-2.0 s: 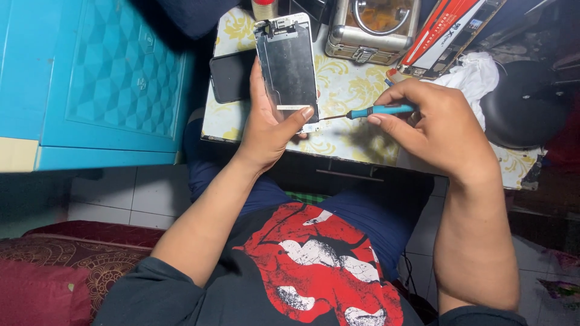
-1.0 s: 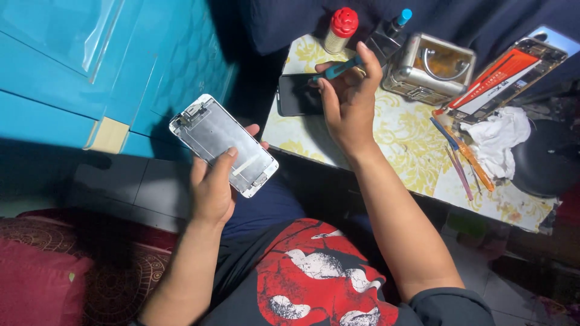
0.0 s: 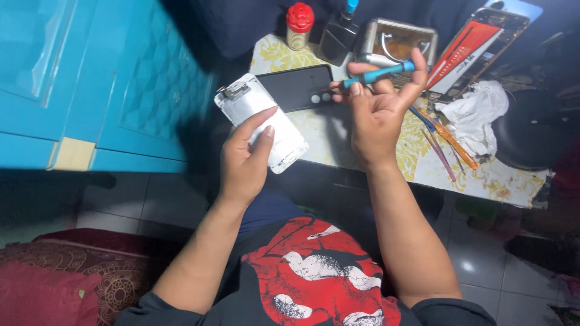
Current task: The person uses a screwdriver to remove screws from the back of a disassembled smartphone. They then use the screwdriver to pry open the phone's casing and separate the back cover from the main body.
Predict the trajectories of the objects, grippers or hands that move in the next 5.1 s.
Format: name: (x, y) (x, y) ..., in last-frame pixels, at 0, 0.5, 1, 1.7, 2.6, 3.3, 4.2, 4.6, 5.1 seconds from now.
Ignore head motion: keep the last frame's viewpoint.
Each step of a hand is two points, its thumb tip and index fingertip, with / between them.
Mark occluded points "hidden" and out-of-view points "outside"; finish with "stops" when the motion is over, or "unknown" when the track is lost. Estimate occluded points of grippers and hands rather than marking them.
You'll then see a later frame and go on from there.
white phone screen assembly: (262, 122) (347, 114) (349, 116) (348, 116) (347, 116) (347, 117) (340, 97) (361, 104) (335, 122)
blue screwdriver: (370, 77) (416, 100) (412, 104) (415, 108) (414, 111) (414, 111) (418, 117) (433, 96) (404, 80)
left hand: (270, 130)/(273, 112) (347, 107)/(359, 107) (351, 110)/(359, 113) (354, 114)/(358, 116) (354, 116)/(358, 118) (355, 118)/(360, 117) (333, 116)/(298, 78) (319, 119)/(319, 107) (300, 123)/(281, 127)
right hand: (356, 82)/(411, 53) (408, 103)/(464, 84) (401, 106)/(459, 90) (402, 111)/(465, 96) (400, 114)/(462, 99) (402, 114)/(465, 101) (410, 120)/(458, 104) (431, 100)/(472, 81) (399, 88)/(432, 55)

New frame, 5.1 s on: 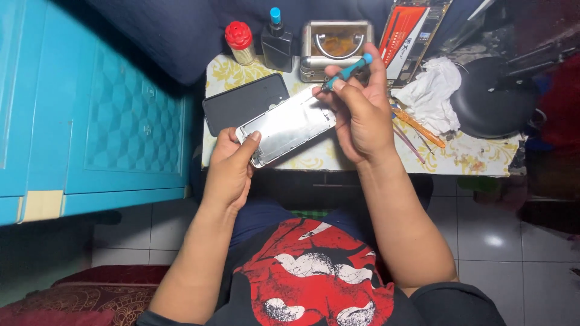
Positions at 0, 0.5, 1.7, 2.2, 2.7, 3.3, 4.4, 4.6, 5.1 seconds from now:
white phone screen assembly: (286, 127) (311, 132) (304, 144) stops
blue screwdriver: (343, 75) (377, 64) (403, 94) (391, 100) (387, 100) (385, 100) (384, 98) (382, 100) (375, 109)
left hand: (255, 134)/(238, 141) (295, 148)/(282, 143) (308, 111)/(279, 112) (315, 113)/(307, 102) (315, 116)/(283, 106) (315, 116)/(282, 105) (317, 114)/(283, 101) (316, 115)/(282, 100) (319, 117)/(309, 108)
right hand: (337, 85)/(366, 46) (368, 71)/(398, 36) (393, 103)/(454, 84) (377, 110)/(443, 100) (374, 110)/(439, 98) (373, 109)/(438, 98) (387, 97)/(403, 98) (388, 113)/(395, 96) (393, 101)/(393, 124)

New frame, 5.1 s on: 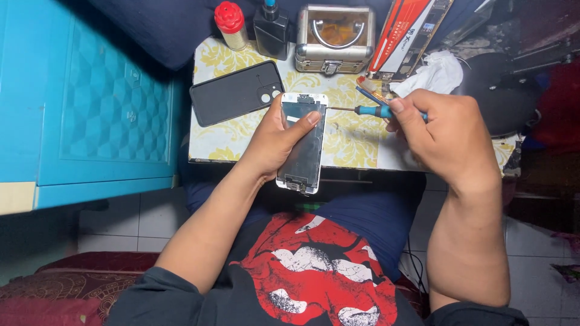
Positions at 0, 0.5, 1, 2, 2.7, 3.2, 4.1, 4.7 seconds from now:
white phone screen assembly: (302, 143) (301, 144) (301, 144) (190, 162) (191, 148) (264, 131) (350, 106) (350, 113)
blue screwdriver: (378, 111) (374, 114) (372, 115) hidden (331, 109) stops
left hand: (316, 114)/(305, 103) (317, 115)/(308, 105) (314, 115)/(305, 100) (173, 146)/(164, 135) (174, 129)/(163, 117) (239, 126)/(240, 111) (242, 108)/(213, 70) (275, 135)/(265, 101)
right hand: (395, 101)/(394, 124) (394, 101)/(392, 129) (384, 117)/(392, 110) (288, 108)/(283, 102) (281, 97)/(285, 94) (326, 117)/(321, 105) (366, 130)/(370, 122) (337, 138)/(352, 121)

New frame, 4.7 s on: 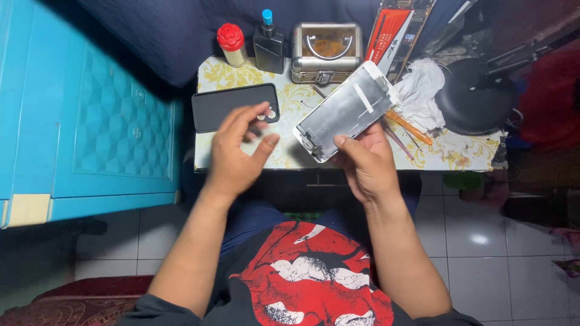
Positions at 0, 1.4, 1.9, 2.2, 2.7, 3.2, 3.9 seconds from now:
white phone screen assembly: (345, 111) (299, 148) (303, 154) (305, 160) (308, 161) (308, 160) (303, 149)
orange toothbrush: (404, 124) (386, 110) (353, 118) (346, 112) (350, 123) (338, 123) (373, 122)
left hand: (278, 135)/(267, 105) (292, 127)/(295, 98) (293, 117)/(303, 107) (299, 118)/(308, 112) (300, 118)/(306, 114) (297, 118)/(304, 114) (293, 132)/(294, 102)
right hand: (335, 135)/(348, 119) (401, 122)/(404, 114) (370, 122)/(371, 121) (359, 119)/(352, 116) (365, 127)/(356, 124) (353, 133)/(345, 129) (404, 81)/(425, 60)

